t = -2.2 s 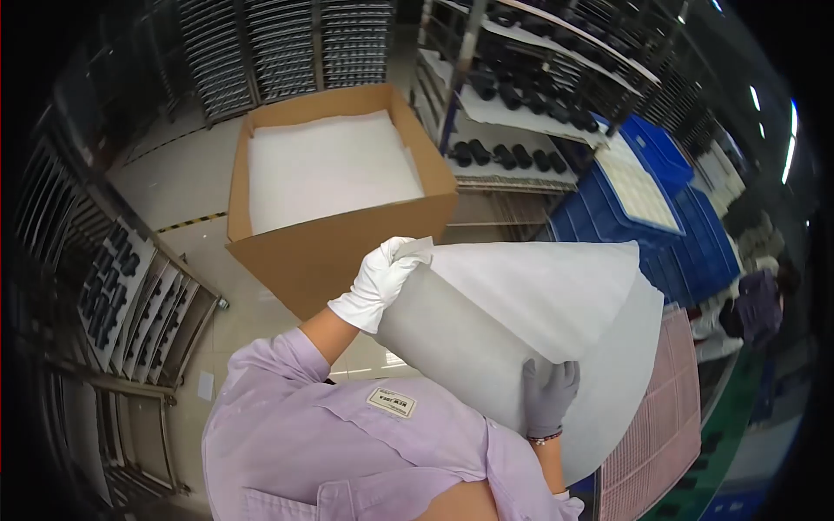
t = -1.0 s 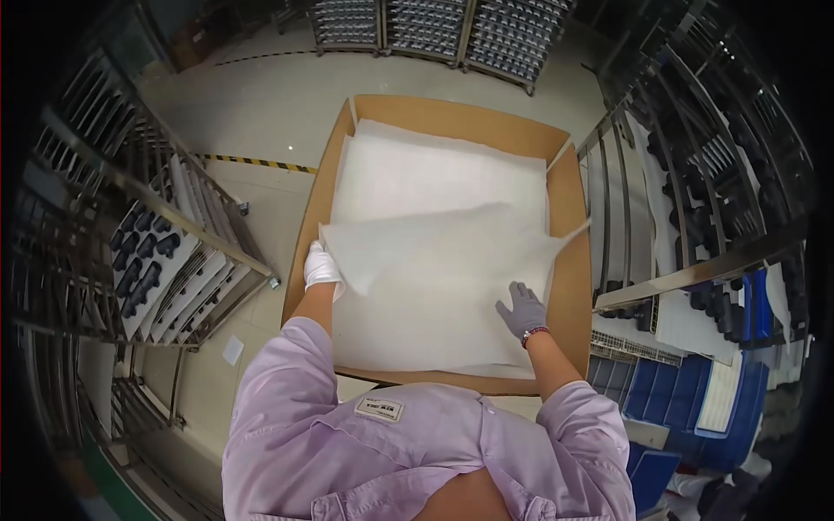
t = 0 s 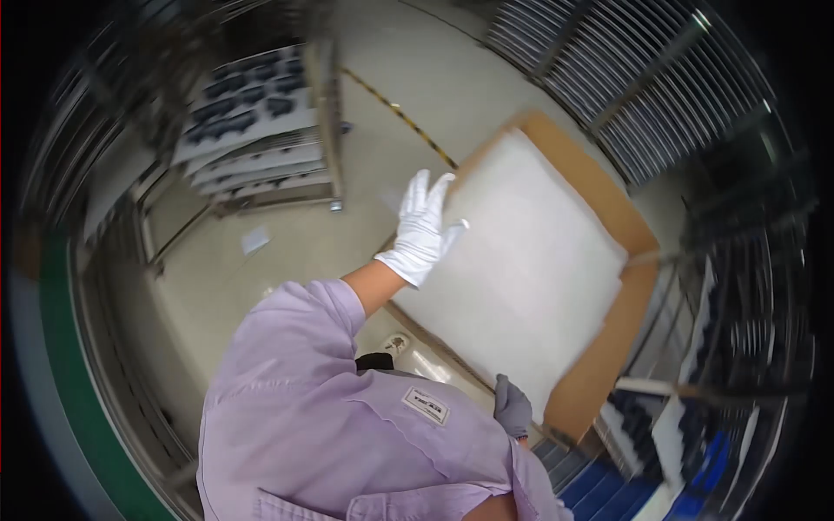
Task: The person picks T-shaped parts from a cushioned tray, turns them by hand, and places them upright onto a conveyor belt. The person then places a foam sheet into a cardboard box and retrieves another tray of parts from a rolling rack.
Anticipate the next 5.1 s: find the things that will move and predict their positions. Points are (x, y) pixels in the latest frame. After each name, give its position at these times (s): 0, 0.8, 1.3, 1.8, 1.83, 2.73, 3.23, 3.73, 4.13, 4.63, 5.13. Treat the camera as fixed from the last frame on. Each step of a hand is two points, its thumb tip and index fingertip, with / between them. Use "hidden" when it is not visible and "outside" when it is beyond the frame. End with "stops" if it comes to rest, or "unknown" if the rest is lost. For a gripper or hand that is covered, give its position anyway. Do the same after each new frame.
left hand: (461, 227)/(445, 177) (129, 326)/(109, 314) (72, 274)/(55, 267) (70, 198)/(56, 194) (70, 195)/(57, 190) unknown
right hand: (499, 383)/(499, 380) (179, 189)/(209, 160) unknown

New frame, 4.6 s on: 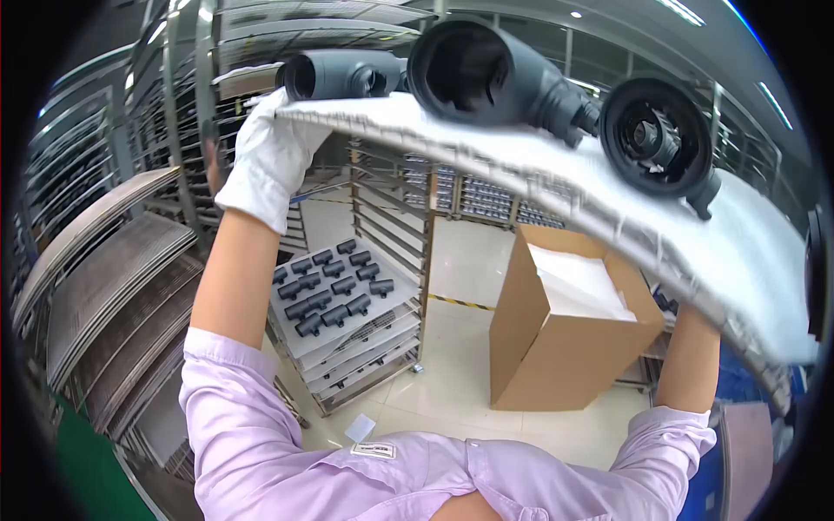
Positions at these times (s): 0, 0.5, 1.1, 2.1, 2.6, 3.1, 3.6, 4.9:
wire mesh tray: (547, 182) (580, 328) (646, 365) (632, 337) (654, 370) (644, 396) (638, 401) (632, 421)
white foam tray liner: (547, 154) (583, 325) (651, 361) (635, 331) (659, 364) (650, 391) (646, 393) (638, 418)
dark gray T-shaped part: hidden (712, 279) (750, 377) (718, 391) (707, 451) (686, 490) (647, 494) (668, 485)
dark gray T-shaped part: hidden (712, 308) (731, 403) (678, 400) (669, 442) (647, 472) (618, 455) (621, 404)
dark gray T-shaped part: hidden (688, 334) (685, 426) (627, 386) (628, 410) (614, 431) (596, 409) (602, 353)
dark gray T-shaped part: (655, 134) (647, 411) (616, 456) (557, 350) (582, 353) (574, 370) (570, 342) (576, 312)
dark gray T-shaped part: (480, 74) (564, 338) (585, 386) (569, 314) (600, 323) (600, 340) (598, 322) (601, 302)
dark gray T-shaped part: hidden (638, 288) (672, 355) (627, 312) (651, 337) (647, 364) (633, 349) (634, 345)
dark gray T-shaped part: hidden (677, 242) (734, 338) (729, 389) (721, 444) (707, 476) (681, 482) (689, 448)
left hand: (290, 89)/(315, 76) (404, 228)/(428, 212) (516, 267)/(533, 265) (576, 263)/(593, 272) (614, 285)/(623, 292) (629, 299)/(632, 308) (635, 297)/(633, 303) (607, 262)/(621, 271)
right hand: (687, 209)/(686, 186) (713, 403)/(711, 379) (692, 489)/(700, 465) (609, 411)/(654, 408) (602, 410)/(647, 436) (573, 450)/(601, 460) (557, 399)/(553, 401) (688, 405)/(706, 420)

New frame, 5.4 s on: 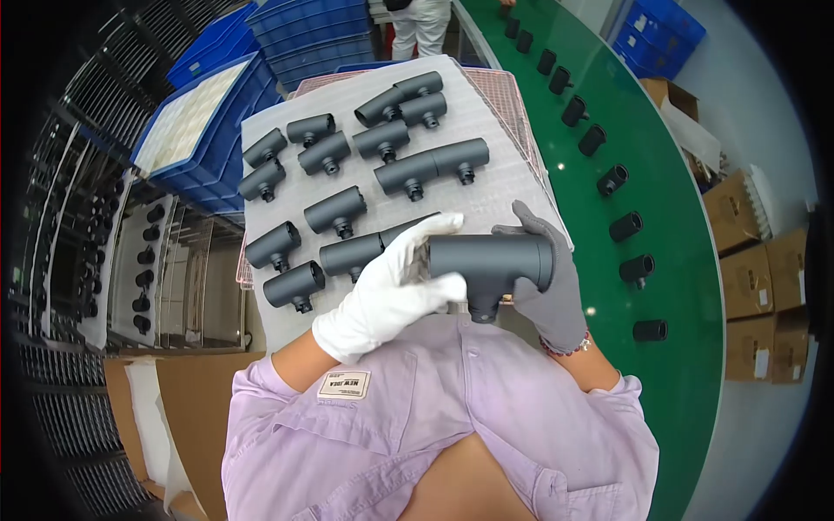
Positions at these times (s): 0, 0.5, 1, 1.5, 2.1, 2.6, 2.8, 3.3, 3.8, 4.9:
dark gray T-shaped part: (489, 266) (511, 315) (669, 374) (655, 360) (650, 345) stops
left hand: (454, 283)/(456, 228) (483, 355)/(484, 232) (425, 339)/(432, 342) (371, 375)/(374, 379) (348, 388)/(353, 390) (330, 395)/(336, 396) (328, 401)/(334, 403) (331, 407)/(337, 409) (328, 394)/(335, 396) (312, 373)/(320, 369)
right hand: (498, 284)/(518, 213) (513, 350)/(551, 278) (669, 369)/(687, 375) (658, 350)/(677, 352) (526, 394)/(530, 383) (518, 388)/(524, 379) (521, 386)/(526, 378) (528, 383)/(532, 376) (519, 371)/(523, 366) (481, 311)/(489, 321)

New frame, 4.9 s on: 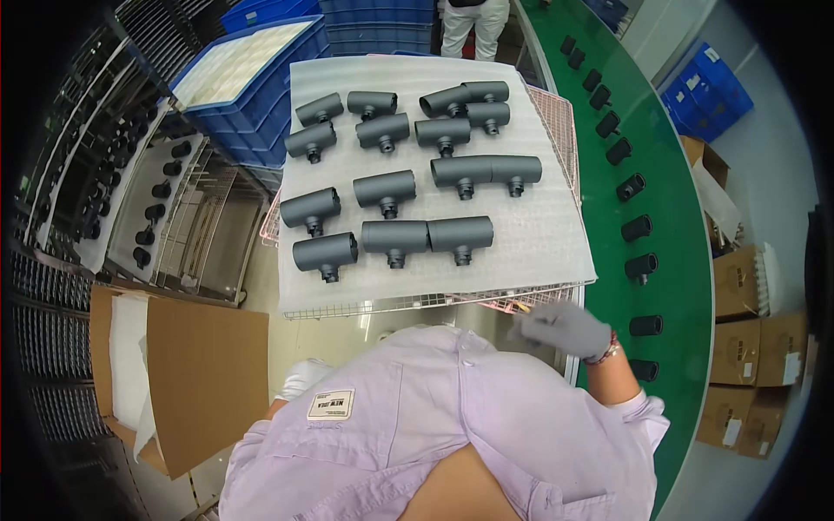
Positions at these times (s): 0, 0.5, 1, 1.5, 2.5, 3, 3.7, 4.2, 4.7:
dark gray T-shaped part: (460, 234) (467, 231) (487, 283) (598, 356) (643, 361) stops
dark gray T-shaped part: (395, 238) (395, 238) (395, 238) (395, 238) (391, 237) (419, 255) (517, 333) (641, 415) (638, 379)
left hand: (320, 345)/(327, 342) (259, 299)/(264, 315) (462, 295)/(465, 250) (518, 357)/(530, 253) (377, 328)/(377, 298) (319, 292)/(351, 287) (499, 355)/(493, 250) (504, 313)/(502, 251) (413, 330)/(408, 287)
right hand: (515, 318)/(516, 329) (449, 247)/(457, 216) (503, 303)/(526, 243) (599, 374)/(636, 346) (395, 261)/(396, 217) (407, 253)/(412, 214) (528, 378)/(567, 309) (648, 409)/(659, 417) (615, 308)/(634, 289)

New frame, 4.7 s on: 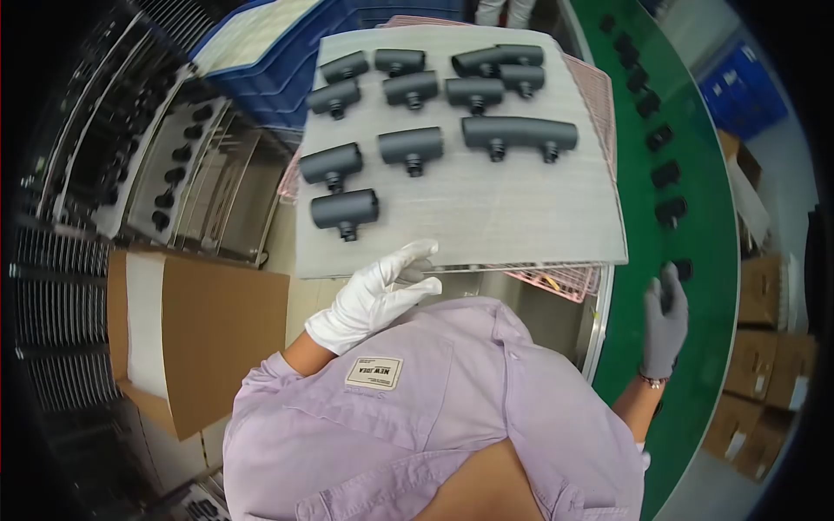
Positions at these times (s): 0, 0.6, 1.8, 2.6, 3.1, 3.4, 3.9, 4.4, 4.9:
dark gray T-shaped part: (344, 210) (331, 211) (635, 431) (646, 403) (652, 385) stops
dark gray T-shaped part: (330, 164) (330, 164) (330, 164) (330, 164) (327, 158) (306, 145) (396, 238) (658, 386) (628, 459)
left hand: (430, 294)/(428, 247) (259, 269)/(278, 258) (519, 354)/(528, 290) (373, 316)/(373, 269) (254, 265)/(260, 244) (228, 228)/(242, 208) (370, 266)/(349, 189) (512, 347)/(501, 235) (544, 377)/(561, 296)
right hand: (646, 293)/(667, 275) (297, 214)/(301, 169) (639, 428)/(652, 433) (387, 218)/(386, 167) (297, 180)/(313, 148) (272, 139)/(294, 123) (394, 251)/(427, 190) (648, 411)/(686, 407) (633, 452)/(649, 460)

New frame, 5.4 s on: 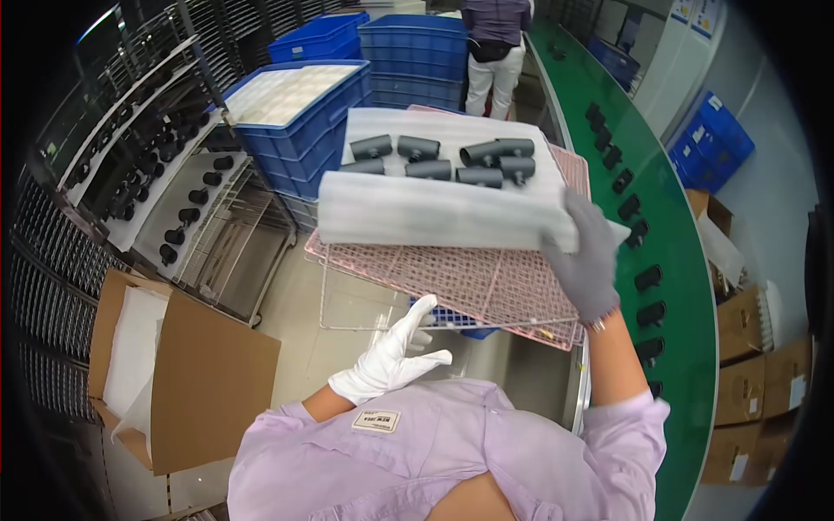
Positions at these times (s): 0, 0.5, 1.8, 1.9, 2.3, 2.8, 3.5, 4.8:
white foam tray liner: (453, 185) (459, 228) (472, 188) (472, 188) (472, 188) (472, 188) (452, 227) (467, 234)
dark gray T-shaped part: (425, 217) (425, 217) (558, 365) (574, 387) (683, 490) (624, 500) hidden hidden
dark gray T-shaped part: (540, 212) (540, 212) (540, 212) (540, 212) hidden hidden (537, 219) (651, 392)
left hand: (445, 365)/(428, 298) (350, 298)/(351, 266) (541, 382)/(548, 302) (546, 406)/(576, 330) (592, 422)/(608, 343) (584, 365)/(610, 314) (441, 326)/(427, 323) (488, 317)/(498, 274)
right hand: (550, 232)/(571, 201) (416, 265)/(427, 269) (551, 388)/(588, 341) (561, 405)/(600, 358) (676, 487)/(687, 497) (646, 487)/(661, 496) (524, 216)/(530, 186) (662, 398)/(684, 396)

